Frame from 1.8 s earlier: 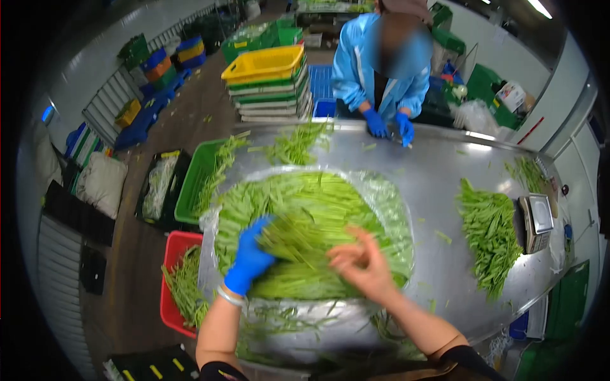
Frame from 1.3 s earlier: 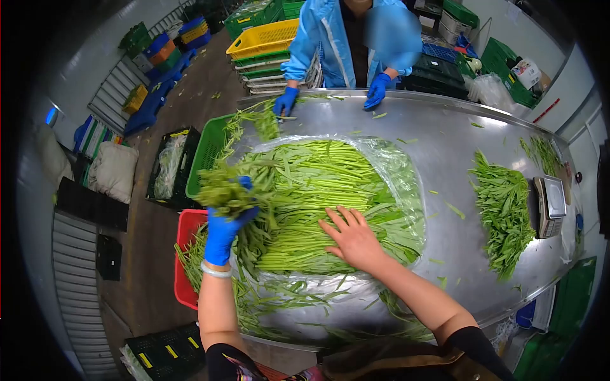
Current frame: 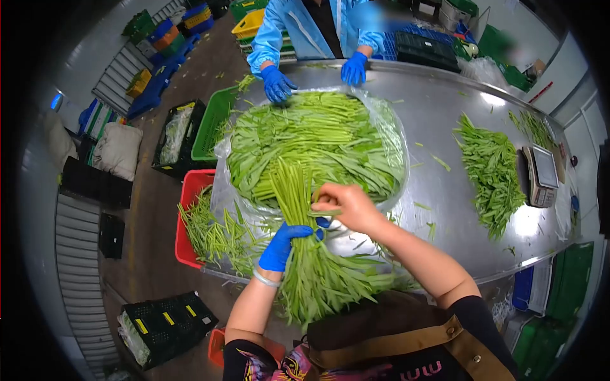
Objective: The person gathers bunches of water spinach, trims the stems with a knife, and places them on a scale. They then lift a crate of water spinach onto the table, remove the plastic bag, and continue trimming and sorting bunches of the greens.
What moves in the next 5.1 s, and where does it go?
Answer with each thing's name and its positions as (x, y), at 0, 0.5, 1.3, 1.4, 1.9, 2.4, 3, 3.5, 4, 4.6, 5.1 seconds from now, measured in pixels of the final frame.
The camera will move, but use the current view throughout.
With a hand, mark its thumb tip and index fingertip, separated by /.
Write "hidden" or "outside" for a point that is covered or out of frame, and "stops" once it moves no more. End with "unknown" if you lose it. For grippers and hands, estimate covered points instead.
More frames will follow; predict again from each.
bunch of water spinach: (310, 248) (300, 270) (331, 273) (330, 275) (325, 299) (286, 268) (292, 220) (286, 236) (360, 243) (372, 267) (373, 247)
knife with wooden handle: hidden (405, 253) (365, 265) (360, 265) (363, 271) (399, 267) (399, 267) (399, 267) (399, 267) hidden hidden
left hand: (308, 231)/(317, 211) (311, 262)/(315, 248) (343, 267)/(351, 256) (342, 270)/(352, 259) (339, 274)/(343, 269) (265, 218)/(271, 216) (259, 177)/(269, 175) (246, 208)/(248, 202) (352, 235)/(330, 213) (343, 244)/(336, 227) (316, 235)/(320, 219)
right hand: (316, 207)/(318, 199) (417, 266)/(416, 258) (381, 271)/(372, 261) (375, 270)/(367, 260) (373, 275)/(375, 269) (399, 227)/(403, 214) (380, 170)/(383, 168) (395, 215)/(399, 211) (383, 191)/(369, 188) (379, 292)/(374, 259) (386, 267)/(382, 242)

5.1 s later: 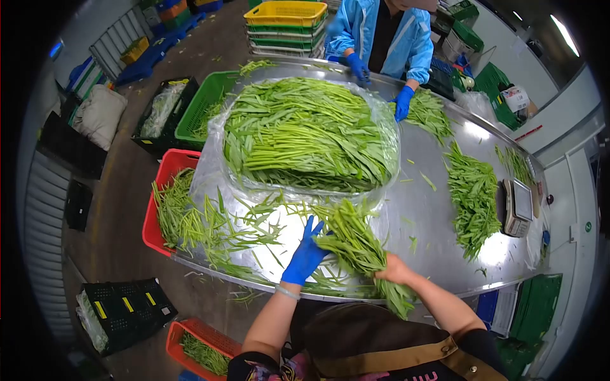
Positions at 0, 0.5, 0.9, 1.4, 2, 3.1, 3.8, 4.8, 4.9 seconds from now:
bunch of water spinach: (364, 252) (378, 244) (391, 253) (397, 260) (387, 261) (400, 274) (410, 273) stops
left hand: (312, 234)/(314, 218) (334, 243)/(333, 221) (297, 225)/(298, 215) (297, 221)/(304, 208) (344, 248)/(350, 235) (316, 226)/(323, 224) (307, 225)/(317, 222) (336, 228)/(340, 231) (321, 222)/(328, 223)
right hand: (376, 274)/(373, 249) (411, 251)/(395, 229) (430, 258)/(409, 241) (431, 262)/(409, 246) (426, 275)/(410, 244) (415, 298)/(408, 274) (418, 299)/(409, 283) (420, 301)/(412, 274) (423, 305)/(413, 275)

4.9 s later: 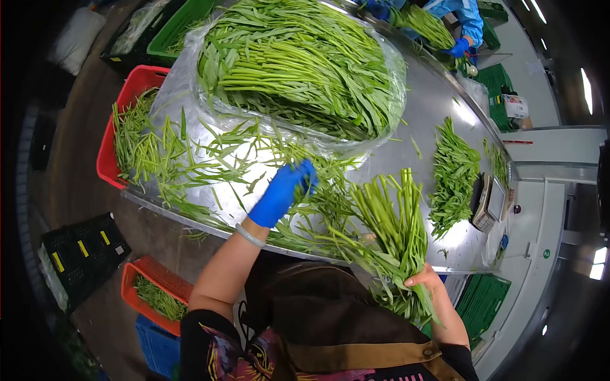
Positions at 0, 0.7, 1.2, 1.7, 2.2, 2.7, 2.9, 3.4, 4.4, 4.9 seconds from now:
bunch of water spinach: (398, 248) (369, 262) (373, 261) (383, 262) (379, 258) (374, 256) (371, 258) (379, 272) (392, 306) (388, 305)
left hand: (307, 168)/(314, 171) (334, 225)/(348, 210) (325, 227)/(333, 208) (277, 192)/(283, 184) (331, 252)/(342, 243) (253, 177)/(256, 165) (284, 193)/(289, 178) (264, 171)/(274, 177) (388, 258)/(383, 256) unknown
right hand: (406, 287)/(396, 249) (403, 283)/(392, 259) (411, 277)/(391, 250) (416, 278)/(402, 249) (407, 279)/(400, 246) (400, 282)/(399, 250) (398, 282)/(396, 250) (392, 296)/(396, 266) (375, 324)/(389, 311) unknown

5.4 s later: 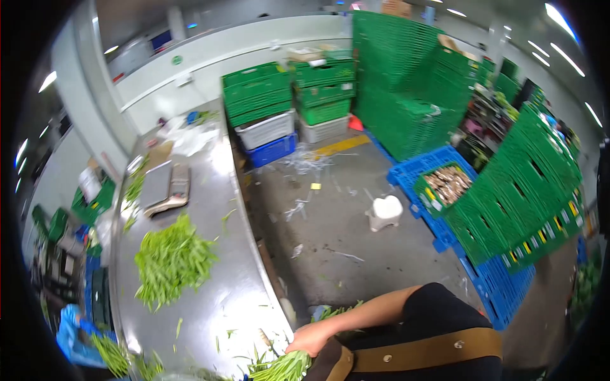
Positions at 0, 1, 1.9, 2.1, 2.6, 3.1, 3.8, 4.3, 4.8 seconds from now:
bunch of water spinach: (286, 365) outside outside outside outside outside outside (277, 372) (201, 278)
left hand: outside/(251, 378) outside outside outside outside/(257, 380) outside/(263, 371) outside/(269, 374) (252, 363)/(250, 356) (237, 380)/(237, 376)
right hand: (311, 355)/(288, 355) outside outside (192, 360)/(197, 366) outside/(254, 380) (254, 376)/(259, 372) (203, 332)/(209, 336) (235, 351)/(233, 356) (181, 241)/(175, 246)

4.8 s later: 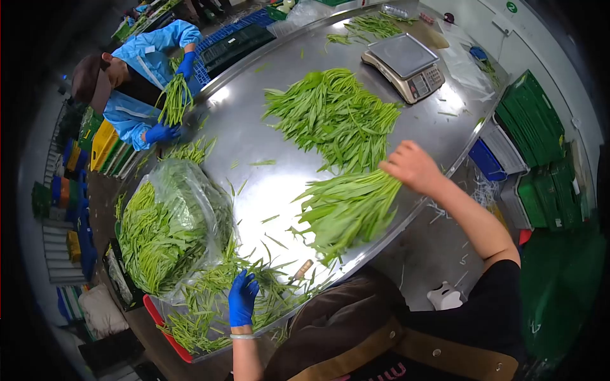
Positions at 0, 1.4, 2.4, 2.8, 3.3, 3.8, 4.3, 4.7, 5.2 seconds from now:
bunch of water spinach: (353, 208) (353, 160) stops
bunch of water spinach: hidden hidden hidden hidden hidden hidden (116, 223) (129, 211) (121, 206)
left hand: (241, 278)/(245, 271) (218, 317)/(215, 313) (158, 287)/(159, 282) (150, 288)/(138, 286) (143, 281)/(130, 275) (124, 258)/(115, 250) (121, 227)/(118, 221) (137, 210)/(130, 193) (119, 208)/(118, 197)
right hand: (395, 171)/(384, 164) (326, 263)/(317, 260) (147, 264)/(137, 250) (147, 273)/(134, 259) (150, 274)/(135, 260) (135, 240)/(129, 228) (128, 215)/(127, 208) (143, 201)/(137, 189) (123, 192)/(116, 182)

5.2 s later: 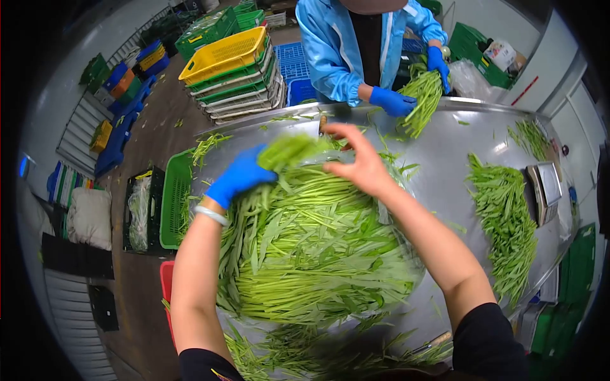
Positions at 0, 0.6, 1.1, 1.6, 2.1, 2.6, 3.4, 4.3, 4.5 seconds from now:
bunch of water spinach: (272, 171) (260, 180) (142, 178) (158, 379) outside outside outside outside outside
knife with wooden handle: (431, 344) (431, 344) hidden hidden hidden (426, 351) (402, 374) (430, 378) (437, 378)
left hand: (275, 176)/(276, 153) (272, 180)/(272, 150) (135, 171)/(126, 154) outside/(78, 342) outside/(322, 379) outside outside outside/(385, 376) outside
right hand: (331, 165)/(329, 138) (279, 176)/(275, 165) (280, 232)/(276, 200) outside/(238, 342) outside/(358, 376) (443, 348)/(441, 343) (418, 379)/(415, 375) outside/(416, 371) outside

